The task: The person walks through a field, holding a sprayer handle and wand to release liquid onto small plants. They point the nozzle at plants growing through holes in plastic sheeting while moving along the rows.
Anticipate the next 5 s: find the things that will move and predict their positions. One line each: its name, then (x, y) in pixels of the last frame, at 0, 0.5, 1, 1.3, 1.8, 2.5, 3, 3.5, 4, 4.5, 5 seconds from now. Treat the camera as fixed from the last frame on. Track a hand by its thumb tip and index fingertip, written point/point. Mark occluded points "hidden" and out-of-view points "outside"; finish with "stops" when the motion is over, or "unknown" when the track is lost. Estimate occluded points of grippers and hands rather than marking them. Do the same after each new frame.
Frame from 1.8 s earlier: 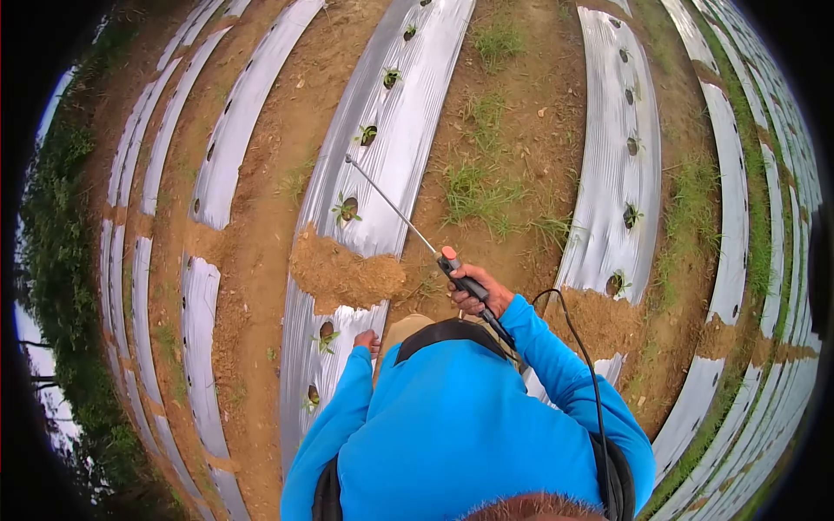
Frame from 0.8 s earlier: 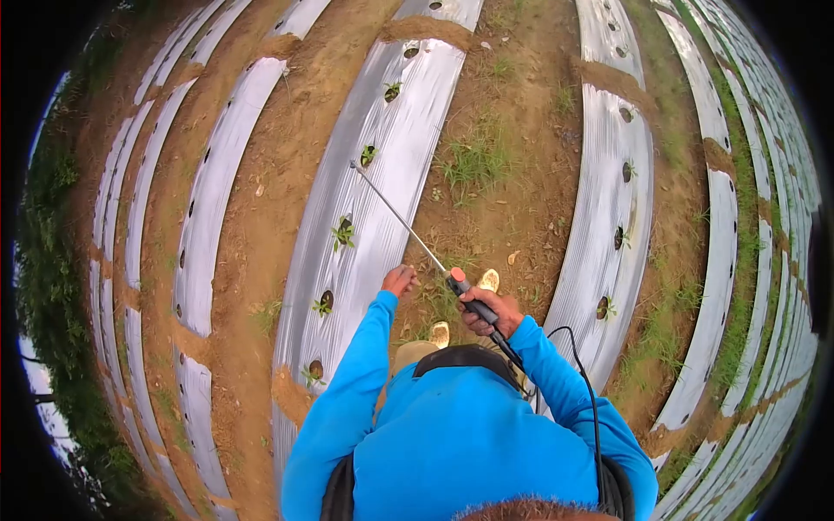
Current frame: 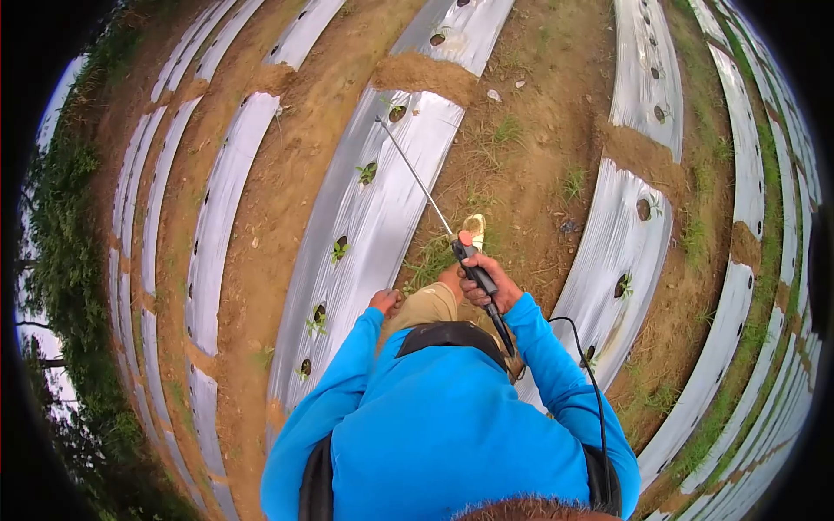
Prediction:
sprayer wand with black and orange handle: (456, 242) (482, 68) outside outside outside outside outside outside outside outside outside
left hand: (398, 291)/(399, 301) (437, 145)/(436, 154) (449, 92)/(449, 99) (469, 18)/(470, 25) outside/(504, 2) outside outside outside outside outside outside
right hand: (472, 258)/(470, 273) (494, 76)/(496, 89) outside outside outside outside outside outside outside unknown

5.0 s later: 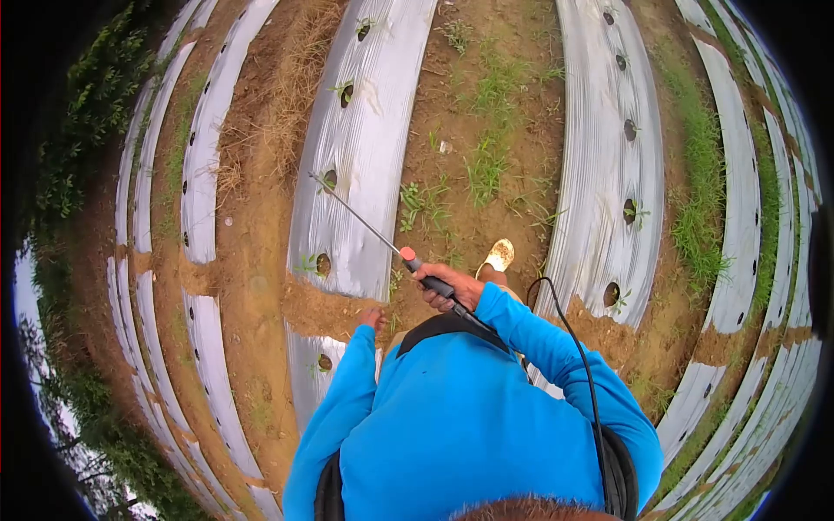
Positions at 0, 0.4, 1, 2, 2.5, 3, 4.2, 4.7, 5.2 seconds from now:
sprayer wand with black and orange handle: (405, 259) (449, 79) outside outside outside outside hidden hidden hidden
left hand: (381, 310)/(385, 316) (415, 174)/(418, 185) (442, 57)/(444, 65) outside outside outside outside outside unknown
right hand: (421, 274)/(425, 287) (463, 93)/(470, 109) outside outside outside unknown

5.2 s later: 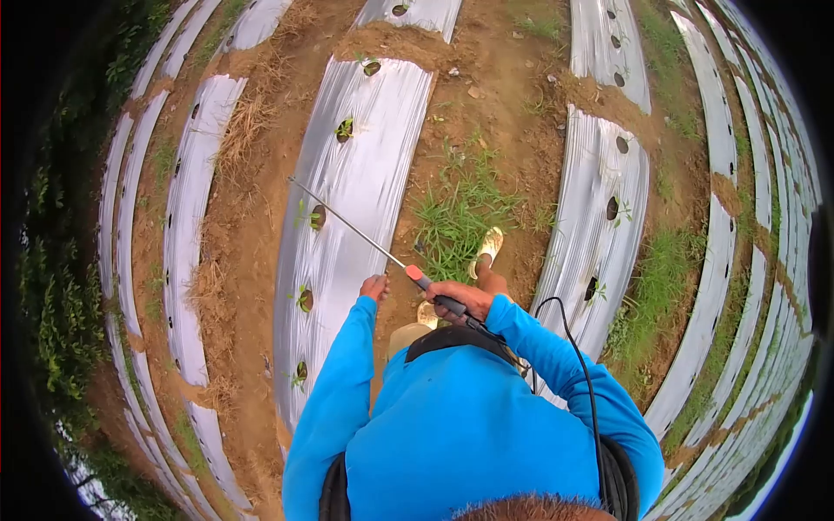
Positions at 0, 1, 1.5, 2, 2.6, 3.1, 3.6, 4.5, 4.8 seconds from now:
sprayer wand with black and orange handle: (409, 271) outside outside outside outside outside outside hidden hidden
left hand: (385, 277)/(387, 284) (432, 84)/(433, 90) (438, 8)/(438, 15) outside outside outside outside outside outside
right hand: (434, 292)/(435, 304) outside/(502, 3) outside outside outside outside outside unknown

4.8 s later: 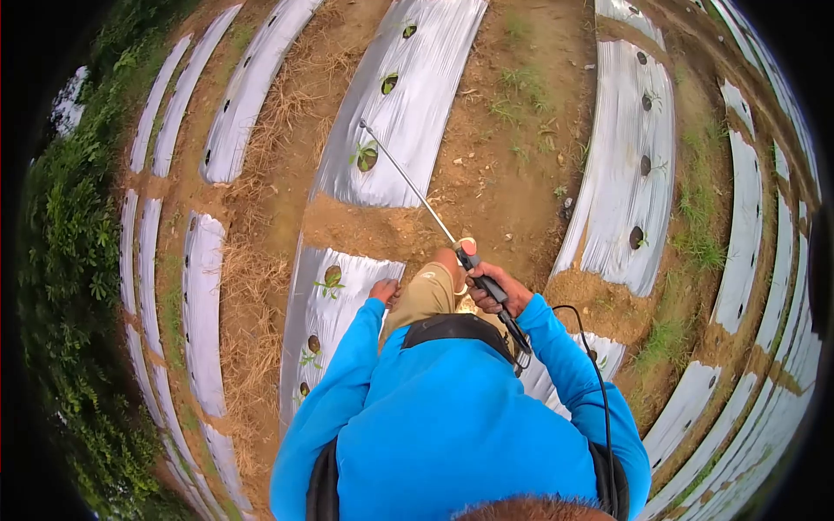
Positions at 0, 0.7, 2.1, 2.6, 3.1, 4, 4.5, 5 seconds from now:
sprayer wand with black and orange handle: (460, 251) (506, 36) outside outside outside outside outside outside
left hand: (396, 280)/(398, 288) (462, 97)/(464, 107) outside outside outside outside outside outside
right hand: (476, 271)/(477, 283) (524, 43)/(532, 55) outside outside outside outside outside outside

